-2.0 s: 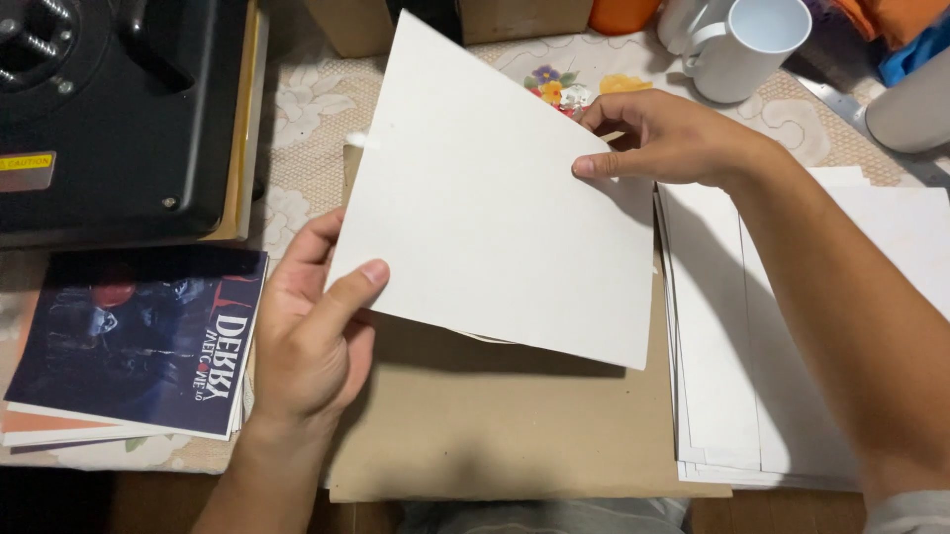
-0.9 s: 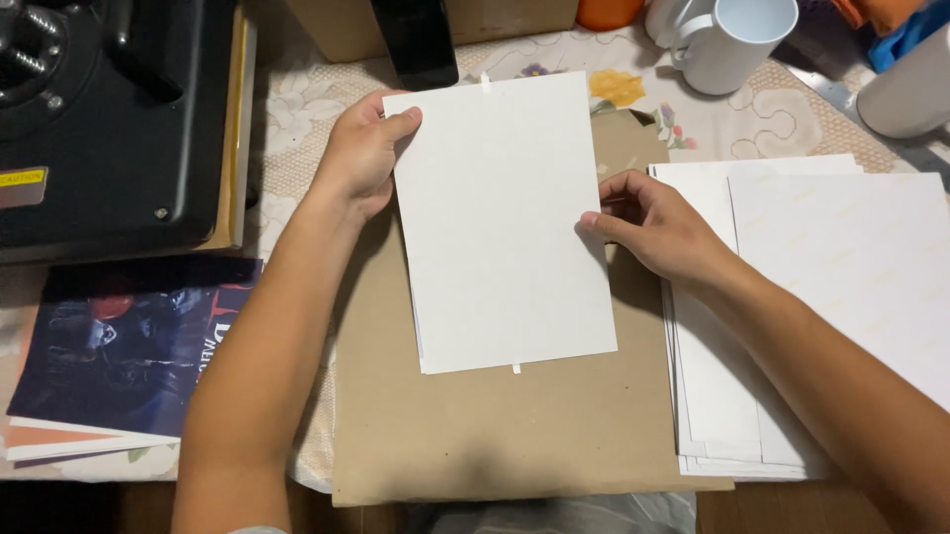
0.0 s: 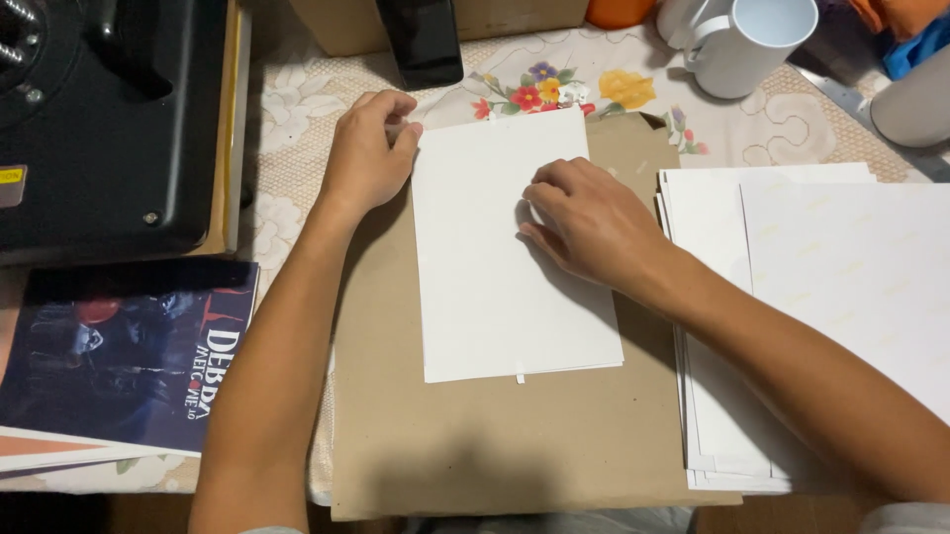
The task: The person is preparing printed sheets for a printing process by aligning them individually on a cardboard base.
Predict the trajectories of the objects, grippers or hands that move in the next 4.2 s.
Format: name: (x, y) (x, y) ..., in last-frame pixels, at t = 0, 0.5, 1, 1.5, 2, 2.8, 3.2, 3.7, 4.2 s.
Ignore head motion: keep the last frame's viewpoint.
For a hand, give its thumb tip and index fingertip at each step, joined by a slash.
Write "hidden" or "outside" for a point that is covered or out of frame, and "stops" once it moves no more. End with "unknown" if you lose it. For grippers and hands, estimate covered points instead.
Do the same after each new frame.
left hand: (414, 130)/(414, 107) (470, 124)/(476, 120) (479, 121)/(480, 125) (485, 120)/(478, 130) (484, 119)/(480, 134) stops
right hand: (532, 227)/(532, 204) (487, 247)/(485, 202) stops

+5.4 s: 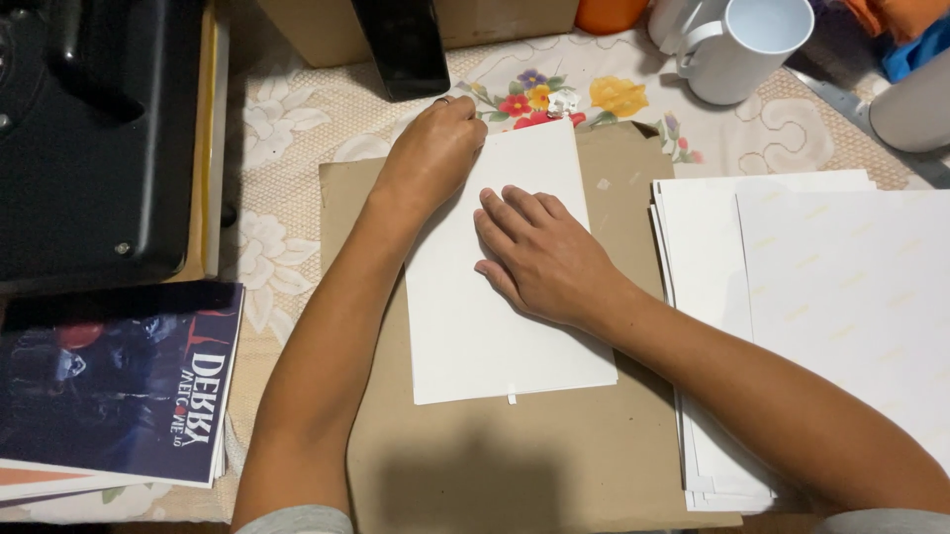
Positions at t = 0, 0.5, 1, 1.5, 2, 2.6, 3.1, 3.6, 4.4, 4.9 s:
white printed sheet with taped backing: (505, 264) (504, 265) (504, 264) (504, 264) (507, 265) (506, 264) (502, 262) (495, 270) (525, 329) (524, 320)
small white tape strip: hidden hidden hidden hidden (557, 105) hidden hidden hidden (562, 129) (562, 129)
left hand: (459, 143)/(451, 156) (478, 127)/(468, 141) (476, 121)/(469, 136) (479, 98)/(477, 107) (549, 73)/(543, 78) (507, 98)/(546, 77) (385, 253)/(379, 225) (388, 234)/(384, 213) (449, 271)/(478, 250) (477, 248)/(504, 225)
right hand: (479, 265)/(481, 218) (479, 265)/(481, 218) (478, 265)/(480, 218) (478, 266)/(481, 218) (480, 266)/(484, 217) (483, 264)/(484, 218) (573, 163)/(600, 123) (568, 168)/(576, 146) (640, 286)/(615, 238) (588, 237)/(605, 224)

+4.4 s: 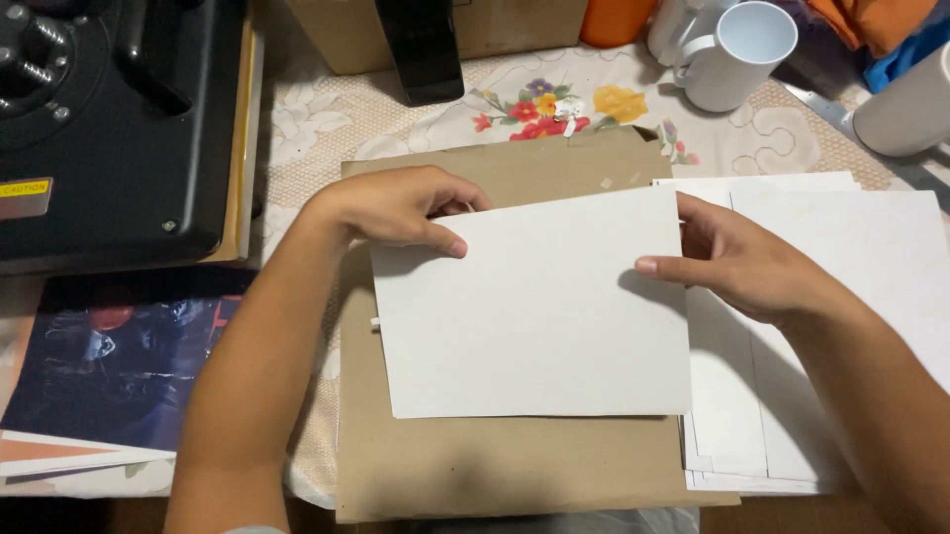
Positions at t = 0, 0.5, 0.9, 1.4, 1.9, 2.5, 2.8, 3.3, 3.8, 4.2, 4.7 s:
left hand: (465, 252)/(492, 235) (490, 236)/(515, 216) (497, 227)/(524, 206) (512, 204)/(521, 198) (510, 211)/(518, 202) (469, 187)/(480, 180) (392, 273)/(398, 266) (496, 214)/(497, 212) (492, 217)/(494, 223) (494, 217)/(488, 229) (496, 215)/(497, 221)
right hand: (642, 268)/(619, 226) (595, 226)/(610, 216) (539, 230)/(541, 215) (534, 230)/(536, 209) (534, 236)/(536, 211) (533, 232)/(536, 212) (529, 235)/(532, 217) stops

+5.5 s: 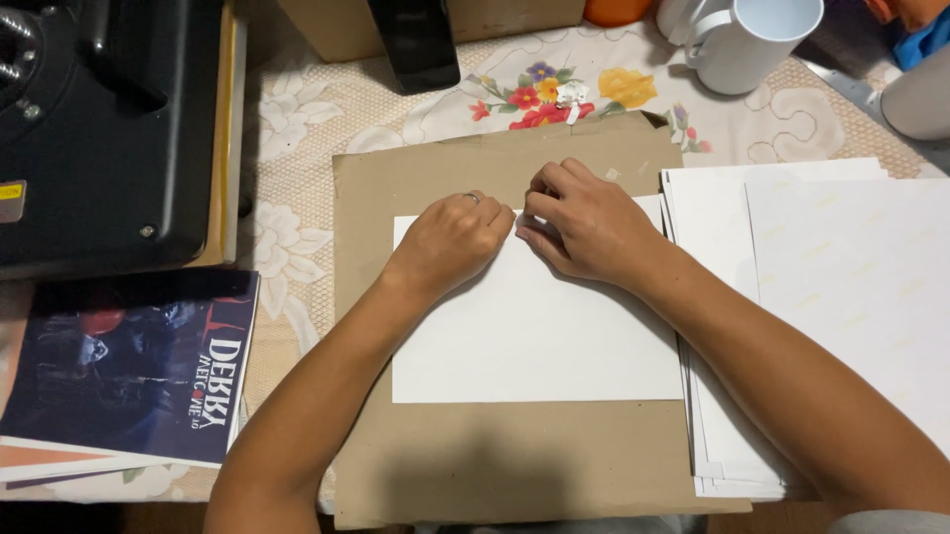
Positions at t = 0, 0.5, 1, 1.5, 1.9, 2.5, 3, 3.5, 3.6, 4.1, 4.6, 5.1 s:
left hand: (495, 211)/(488, 230) (492, 208)/(490, 227) (498, 212)/(497, 236) (488, 200)/(489, 225) (495, 205)/(495, 229) (492, 199)/(494, 219) (491, 205)/(492, 223) (493, 203)/(492, 220) (494, 201)/(496, 214) (498, 211)/(498, 220) (503, 205)/(498, 210) (505, 199)/(504, 202)

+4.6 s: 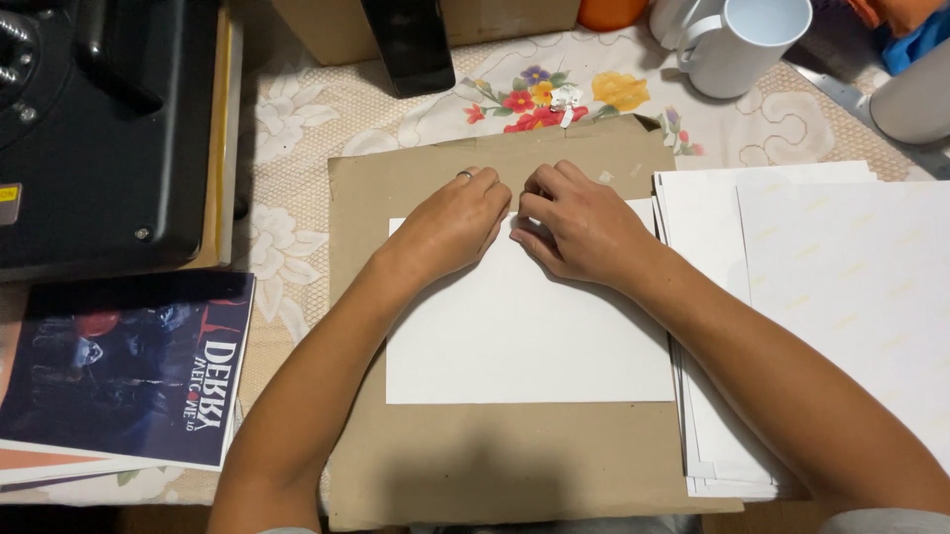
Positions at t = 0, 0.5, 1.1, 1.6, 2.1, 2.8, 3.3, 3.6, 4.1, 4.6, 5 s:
white printed sheet with taped backing: (527, 306) (527, 306) (527, 305) (526, 299) (506, 304) (528, 281) (520, 283) stops
small white tape strip: hidden hidden hidden hidden (490, 245) (523, 366) (518, 375) stops
left hand: (497, 207)/(493, 211) (500, 200)/(498, 203) (503, 199)/(502, 206) (492, 191)/(491, 194) (489, 239)/(492, 198) (520, 364)/(512, 343) (505, 366)/(511, 343) (506, 365)/(510, 342) (505, 359)/(510, 346) stops
right hand: (523, 231)/(528, 224) (522, 232)/(526, 221) (523, 232)/(526, 220) (521, 230)/(529, 200) (497, 264)/(532, 252) (560, 366)/(544, 359) (548, 390)/(529, 371) (552, 389)/(528, 372) stops

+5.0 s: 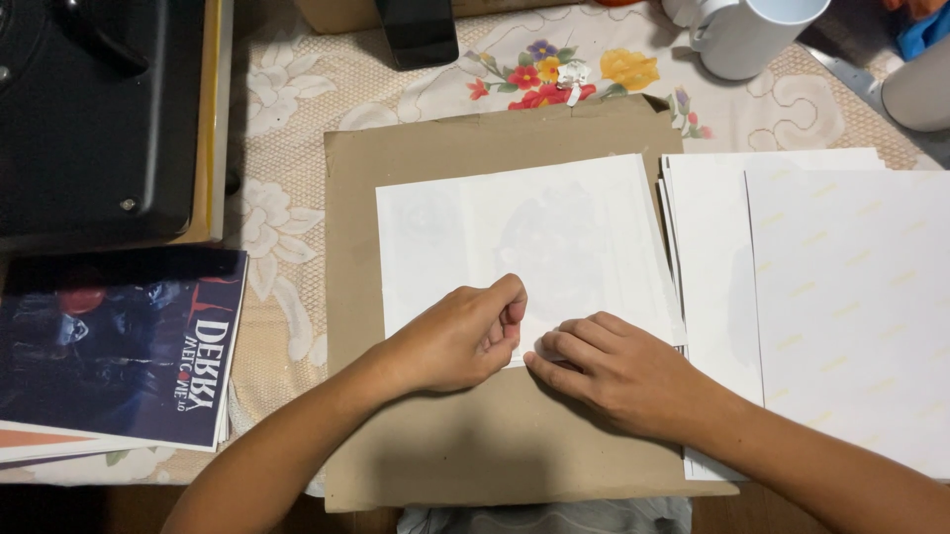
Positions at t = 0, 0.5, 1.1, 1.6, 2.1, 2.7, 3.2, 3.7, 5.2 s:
white printed sheet with taped backing: (524, 267) (524, 266) (523, 267) (523, 267) (522, 266) (522, 266) (522, 266) (522, 266) (537, 224)
small white tape strip: (517, 355) (515, 350) (512, 345) (508, 330) (530, 326) (591, 194) (611, 80) (569, 89) hidden
left hand: (512, 336)/(512, 326) (513, 334)/(509, 324) (510, 329)/(506, 322) (506, 318)/(499, 313) (515, 326)/(520, 311) (471, 274)/(472, 255) (414, 215)/(397, 214) (421, 221)/(403, 218) (379, 206)/(384, 194)
right hand: (562, 373)/(532, 355) (560, 373)/(533, 357) (563, 373)/(531, 356) (562, 373)/(531, 356) (561, 357)/(551, 327) (594, 198)/(596, 189) (622, 70)/(625, 69) (593, 86)/(570, 88) (609, 176)/(642, 141)

